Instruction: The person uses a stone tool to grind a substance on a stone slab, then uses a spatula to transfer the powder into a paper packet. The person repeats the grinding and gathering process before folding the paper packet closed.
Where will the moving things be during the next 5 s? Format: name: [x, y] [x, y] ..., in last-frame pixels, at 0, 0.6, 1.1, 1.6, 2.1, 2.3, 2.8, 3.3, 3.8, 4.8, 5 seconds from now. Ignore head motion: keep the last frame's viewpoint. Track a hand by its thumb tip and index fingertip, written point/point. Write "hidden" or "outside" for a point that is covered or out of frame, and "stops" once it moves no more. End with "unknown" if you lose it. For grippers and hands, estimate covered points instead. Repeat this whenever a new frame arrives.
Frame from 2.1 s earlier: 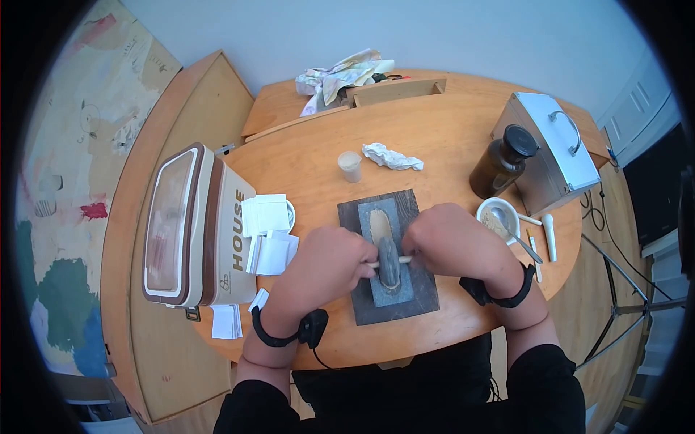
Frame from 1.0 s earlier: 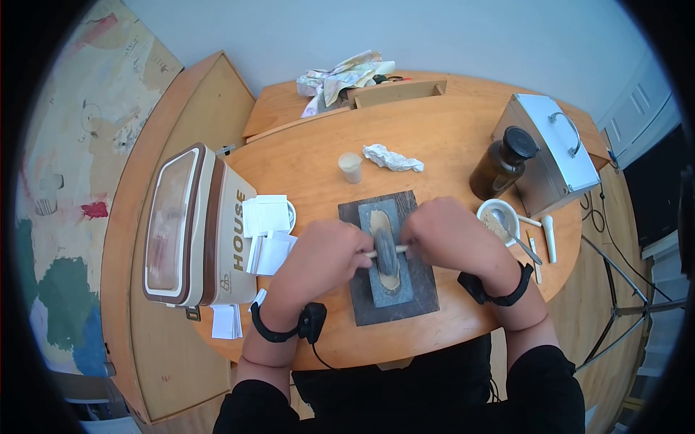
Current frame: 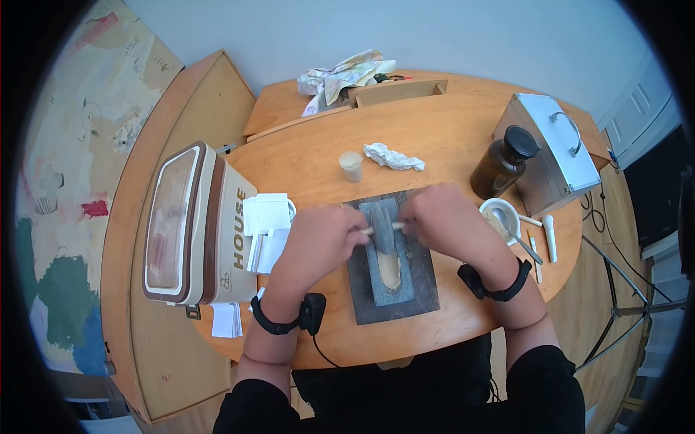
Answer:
stone grinding wheel with wooden axle: [382, 229] [389, 263] [381, 226] [390, 265] [382, 227] [383, 234] [387, 258] [383, 234] [385, 249] [386, 253] [384, 234]
left hand: [366, 240]/[360, 230] [368, 274]/[365, 263] [366, 236]/[361, 229] [368, 275]/[364, 265] [368, 238]/[361, 230] [369, 244]/[362, 237] [366, 267]/[363, 260] [366, 243]/[361, 236] [368, 258]/[362, 251] [367, 260]/[363, 254] [367, 244]/[362, 237]
right hand: [415, 234]/[411, 227] [419, 259]/[416, 252] [411, 225]/[413, 222] [421, 260]/[418, 253] [414, 229]/[412, 222] [415, 231]/[413, 225] [419, 257]/[418, 250] [415, 232]/[415, 226] [417, 250]/[419, 243] [417, 252]/[417, 245] [415, 236]/[415, 229]

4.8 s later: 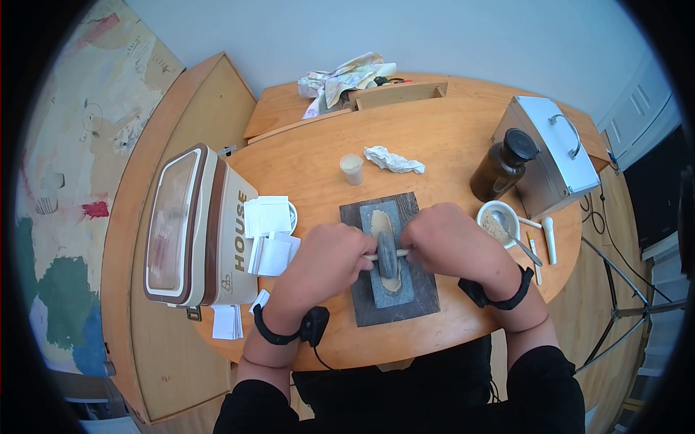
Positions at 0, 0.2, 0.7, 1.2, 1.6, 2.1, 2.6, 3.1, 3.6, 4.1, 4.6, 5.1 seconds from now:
stone grinding wheel with wooden axle: [387, 255] [384, 237] [386, 247] [383, 234] [390, 267] [384, 236] [386, 251] [384, 236] [378, 214] [399, 214] [337, 214] [328, 234]
left hand: [368, 263]/[364, 256] [367, 246]/[363, 239] [368, 255]/[364, 249] [366, 244]/[361, 236] [369, 275]/[365, 266] [367, 247]/[361, 240] [368, 261]/[364, 253] [365, 242]/[362, 235] [359, 225]/[353, 220] [377, 219]/[381, 209] [333, 227]/[339, 222] [326, 244]/[330, 240]
right hand: [418, 255]/[418, 248] [416, 239]/[416, 232] [416, 244]/[416, 238] [412, 236]/[414, 229] [419, 265]/[418, 257] [415, 235]/[413, 228] [418, 252]/[416, 246] [414, 236]/[414, 230] [411, 214]/[413, 206] [477, 238]/[480, 224] [476, 276]/[483, 275] [478, 270]/[480, 269]

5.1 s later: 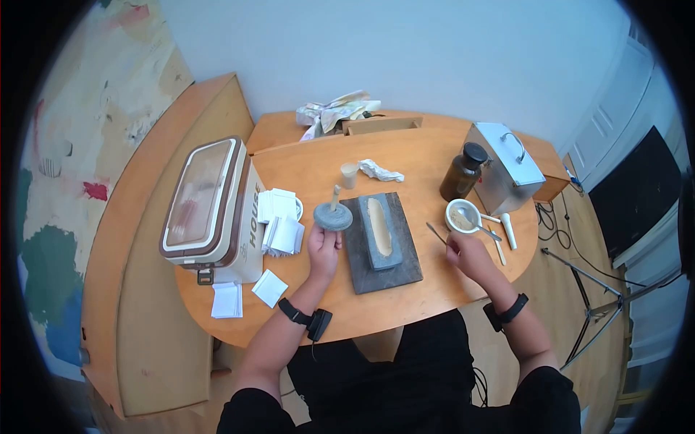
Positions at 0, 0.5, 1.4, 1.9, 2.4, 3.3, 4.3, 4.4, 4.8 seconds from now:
thin metal spatula: [440, 237] [412, 241] [395, 217] [387, 221] [389, 214] [395, 217] [392, 203] [393, 196] [407, 212]
right hand: [450, 248]/[452, 248] [431, 233]/[430, 233] [414, 212]/[414, 211] [401, 225]/[402, 228] [400, 223]/[402, 222] [406, 225]/[407, 226] [402, 211]/[404, 213] [404, 203]/[405, 206] [417, 216]/[419, 225]

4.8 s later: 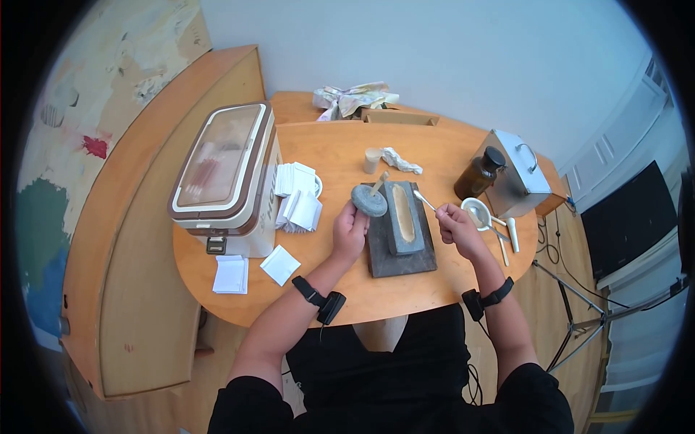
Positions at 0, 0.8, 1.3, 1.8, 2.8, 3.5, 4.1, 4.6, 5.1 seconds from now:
thin metal spatula: [428, 203] [423, 215] [415, 181] [415, 184] [414, 184] [415, 186] [413, 193] [410, 192] [408, 197]
right hand: [439, 208]/[439, 216] [434, 225]/[430, 223] [432, 188]/[427, 183] [434, 198]/[425, 187] [433, 200]/[427, 190] [435, 203]/[429, 192] [433, 208]/[424, 197] [431, 209]/[421, 194] [430, 217]/[419, 200]

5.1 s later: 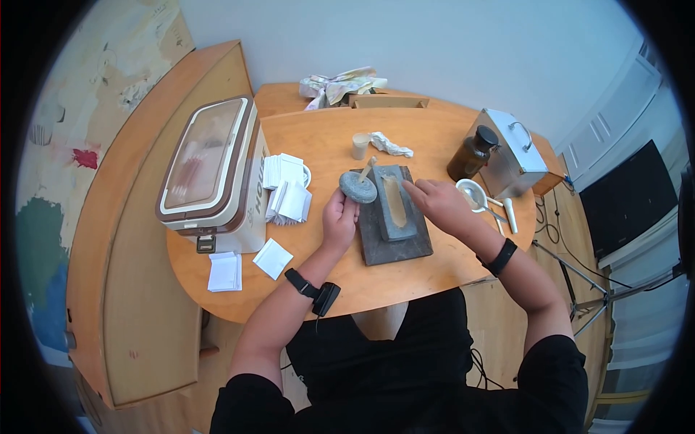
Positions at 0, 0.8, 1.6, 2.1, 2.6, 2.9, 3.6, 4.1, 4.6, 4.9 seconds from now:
thin metal spatula: [397, 181] [398, 187] [398, 185] [396, 184] [398, 185] [398, 184] [401, 180] [416, 217] [403, 211] [399, 201]
right hand: [422, 201]/[409, 184] [417, 201]/[407, 187] [417, 200]/[417, 196] [412, 192]/[412, 191] [416, 202]/[415, 198] [415, 203]/[412, 196] [419, 194]/[413, 182] [442, 226]/[444, 223] [426, 222]/[423, 219] [420, 210]/[420, 207]

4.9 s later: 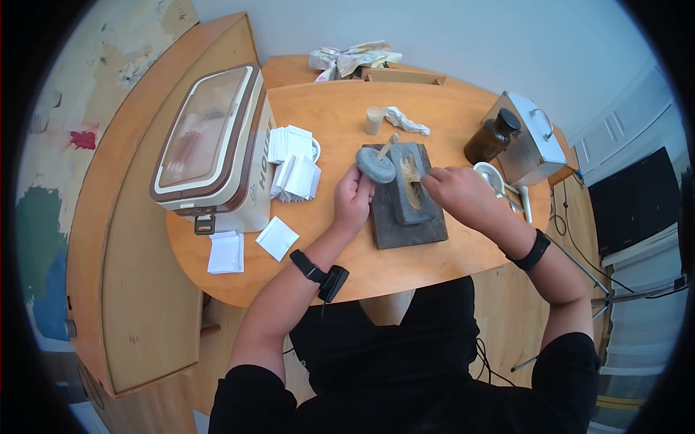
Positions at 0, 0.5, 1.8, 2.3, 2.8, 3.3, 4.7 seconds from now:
thin metal spatula: [417, 181] [419, 155] [437, 199] [421, 192] [421, 191] [430, 207] [425, 202]
right hand: [439, 192]/[439, 190] [437, 166]/[440, 164] [453, 210]/[452, 204] [442, 206]/[444, 203] [444, 204]/[446, 201] [454, 219]/[455, 215] [439, 213]/[437, 205]

